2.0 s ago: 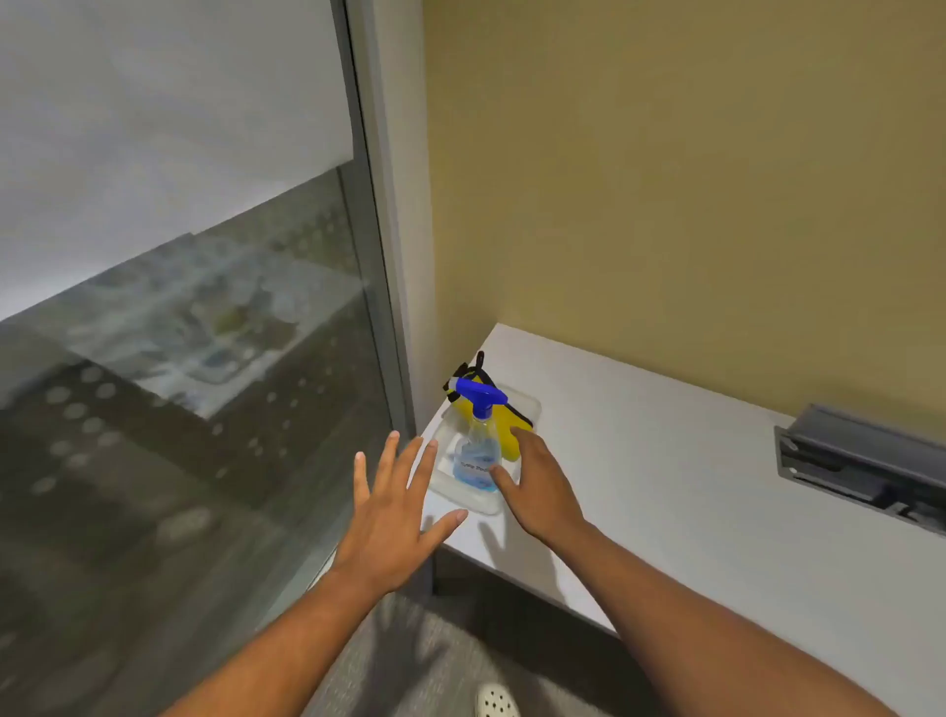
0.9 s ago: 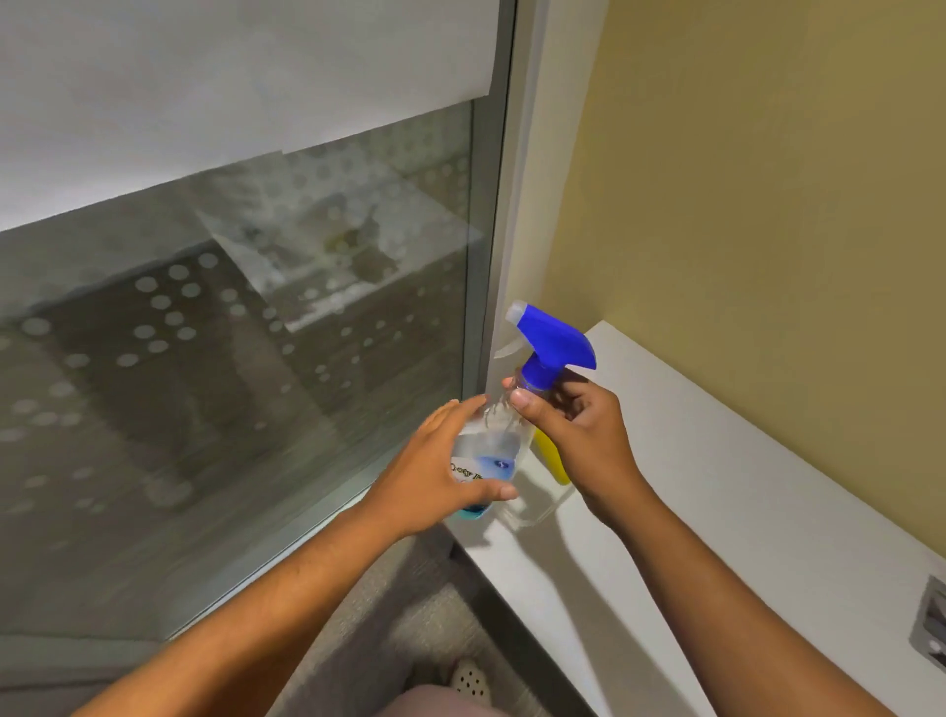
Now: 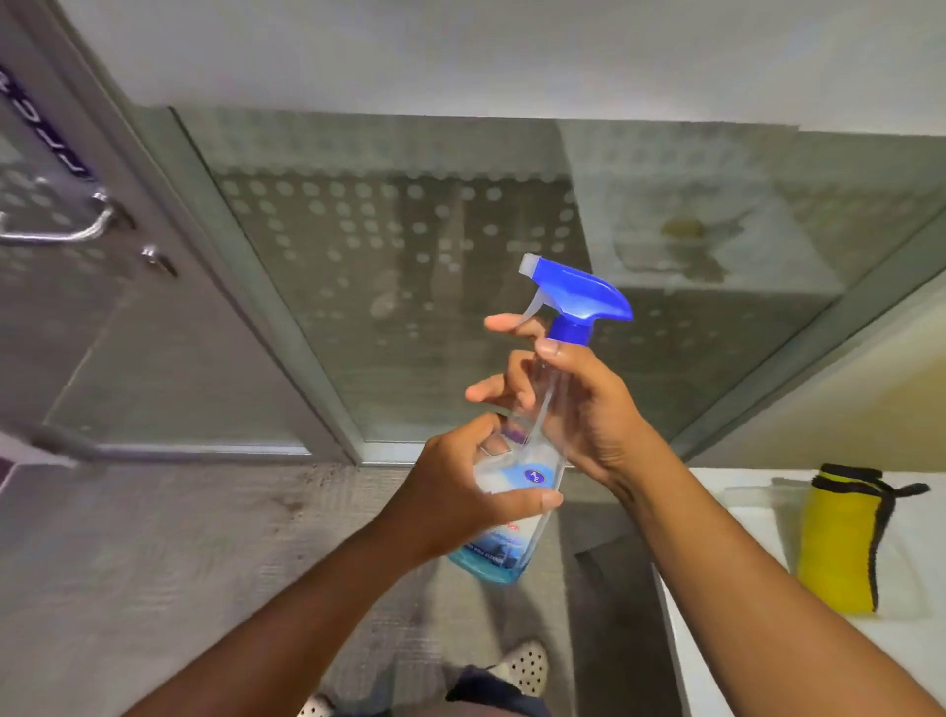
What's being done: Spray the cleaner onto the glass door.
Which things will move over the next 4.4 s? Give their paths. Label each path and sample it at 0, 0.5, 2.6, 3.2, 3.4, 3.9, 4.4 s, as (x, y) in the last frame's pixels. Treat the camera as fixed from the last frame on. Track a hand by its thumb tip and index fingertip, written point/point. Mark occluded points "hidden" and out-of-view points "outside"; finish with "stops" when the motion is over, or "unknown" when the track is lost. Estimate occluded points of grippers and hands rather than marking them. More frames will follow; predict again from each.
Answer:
spray bottle with blue trigger head: (529, 436) (89, 481) hidden outside outside outside outside
left hand: (556, 494)/(518, 446) (129, 545)/(136, 470) unknown
right hand: (526, 349)/(483, 330) outside unknown

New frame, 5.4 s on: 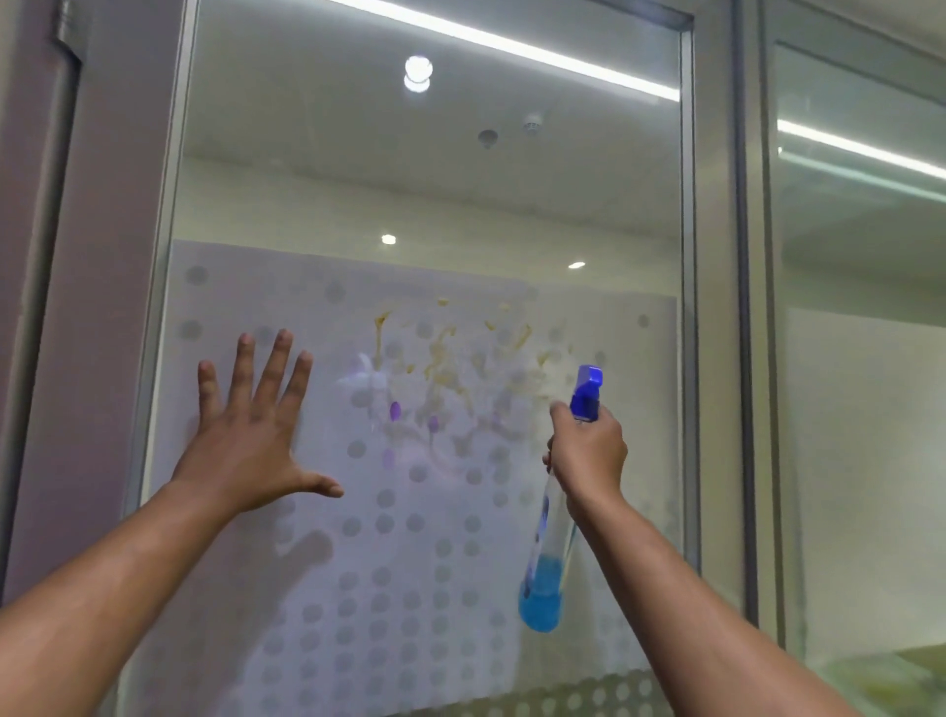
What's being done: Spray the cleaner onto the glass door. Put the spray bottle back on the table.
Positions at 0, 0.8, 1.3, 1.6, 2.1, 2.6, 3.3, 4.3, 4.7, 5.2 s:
spray bottle with blue trigger head: (559, 507) (542, 566) (547, 568) (578, 611) outside outside outside outside outside outside
left hand: (345, 494)/(299, 358) (346, 492)/(300, 353) (344, 493)/(297, 354) (358, 490)/(304, 351) outside outside outside outside outside outside
right hand: (555, 408)/(556, 422) (523, 458)/(525, 480) (527, 471)/(530, 483) (548, 501)/(547, 499) outside/(838, 714) outside outside outside outside outside

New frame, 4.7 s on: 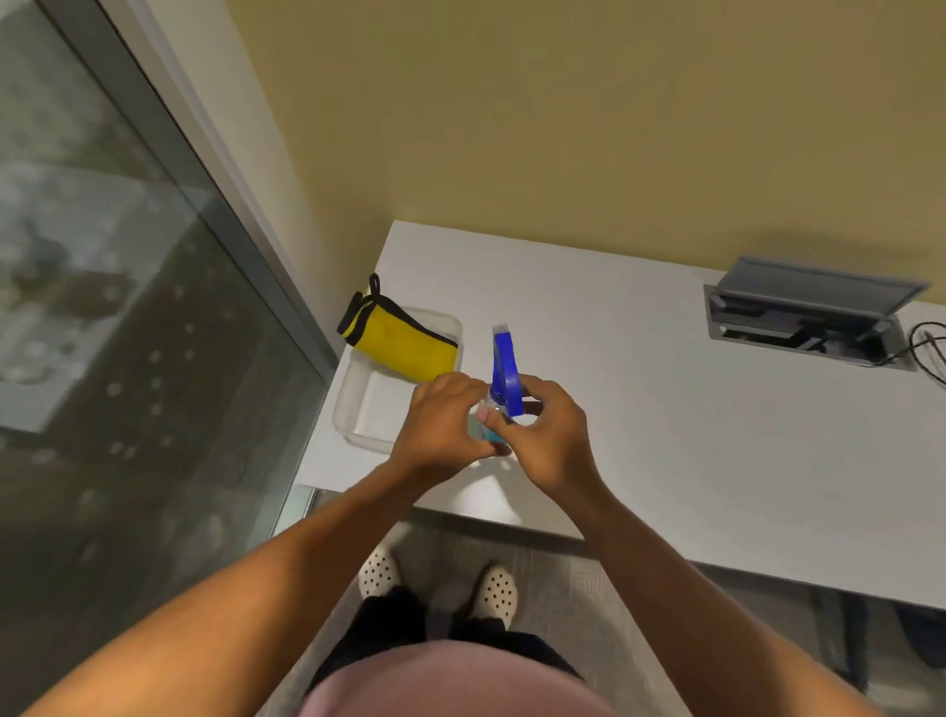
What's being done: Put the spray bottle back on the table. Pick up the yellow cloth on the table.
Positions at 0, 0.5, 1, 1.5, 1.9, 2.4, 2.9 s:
spray bottle with blue trigger head: (495, 404) (486, 395) (478, 391) (478, 391) (478, 391) (478, 391) hidden
yellow cloth with black trim: (401, 340) (401, 340) (401, 340) (407, 344) (386, 324) (217, 417) outside
left hand: (514, 433)/(496, 388) (483, 452)/(472, 405) (442, 412)/(441, 362) (377, 326)/(364, 328) (352, 294)/(346, 291) (171, 389)/(139, 406) outside
right hand: (485, 417)/(507, 385) (478, 398)/(493, 378) (475, 402)/(500, 371) (433, 463)/(436, 450) (357, 400)/(370, 383) (238, 459)/(234, 429) outside

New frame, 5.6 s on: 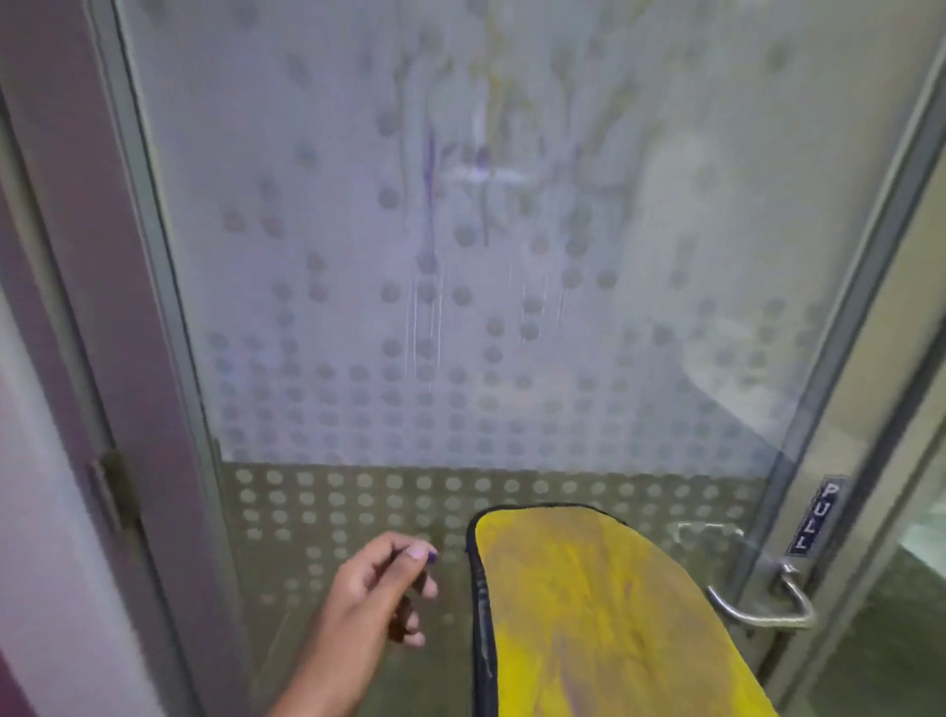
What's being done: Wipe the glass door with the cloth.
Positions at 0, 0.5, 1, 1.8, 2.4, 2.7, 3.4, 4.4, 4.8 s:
yellow cloth with black trim: hidden hidden outside (652, 113) (522, 127) (645, 16) (510, 146) (491, 319) (450, 336)

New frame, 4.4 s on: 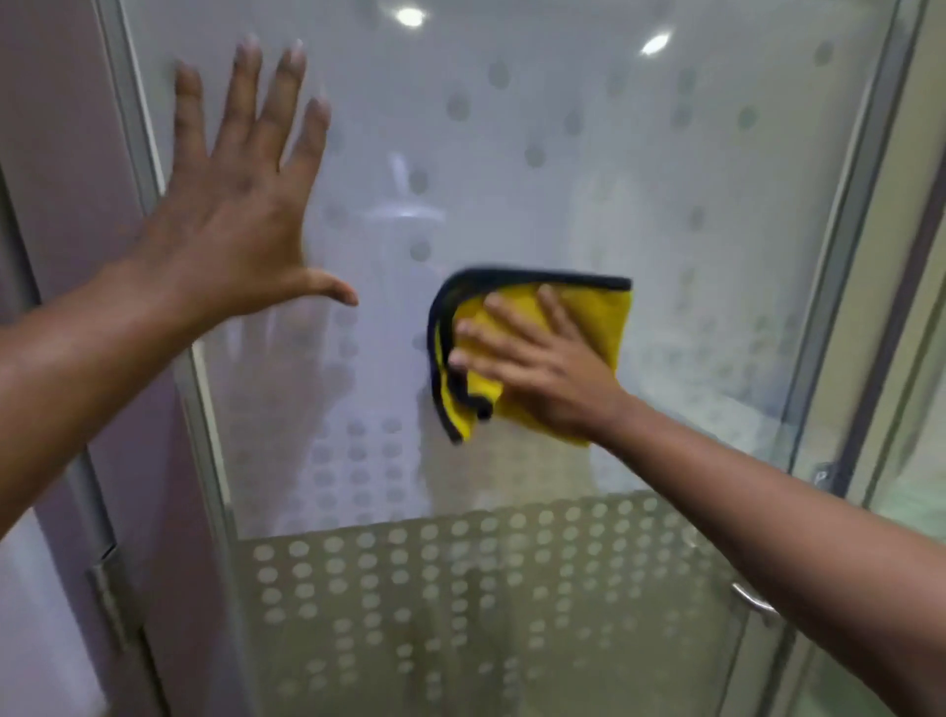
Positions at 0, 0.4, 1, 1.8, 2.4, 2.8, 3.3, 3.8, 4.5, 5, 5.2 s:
yellow cloth with black trim: (529, 355) (491, 376) (748, 280) (686, 352) (670, 427) (513, 292) (403, 187) (340, 26) (689, 128) (686, 130) (734, 200)
left hand: (354, 306)/(311, 99) (410, 404)/(377, 234) (424, 375)/(389, 245) (394, 408)/(384, 256) (402, 408)/(376, 235) (346, 363)/(290, 168) (336, 352)/(289, 161) (329, 354)/(300, 193) (332, 355)/(303, 172) (333, 341)/(293, 160) (340, 340)/(278, 145)
right hand: (497, 368)/(460, 339) (454, 395)/(440, 348) (742, 246)/(792, 200) (663, 335)/(703, 270) (636, 431)/(648, 377) (455, 301)/(448, 241) (353, 195)/(347, 112) (267, 0)/outside (664, 84)/(718, 27) (654, 110)/(682, 41) (734, 152)/(754, 156)

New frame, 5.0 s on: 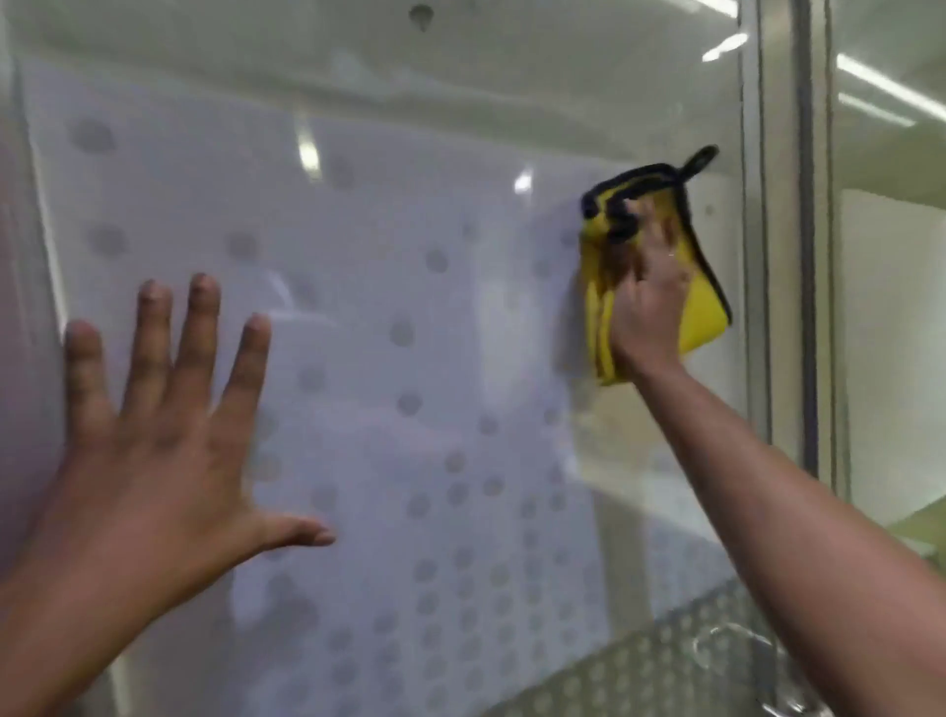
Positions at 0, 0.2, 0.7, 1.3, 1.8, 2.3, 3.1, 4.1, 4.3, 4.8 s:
yellow cloth with black trim: (650, 273) (691, 325) (598, 373) (389, 704) (574, 605) (707, 534) (714, 386) (529, 216) (577, 370) (641, 366)
left hand: (331, 541)/(264, 322) (337, 536)/(253, 311) (336, 530)/(255, 310) (409, 581)/(384, 429) (400, 580)/(383, 427) (401, 577)/(372, 425) stops
right hand: (621, 258)/(633, 205) (691, 290)/(692, 287) (575, 390)/(583, 325) outside/(340, 700) unknown

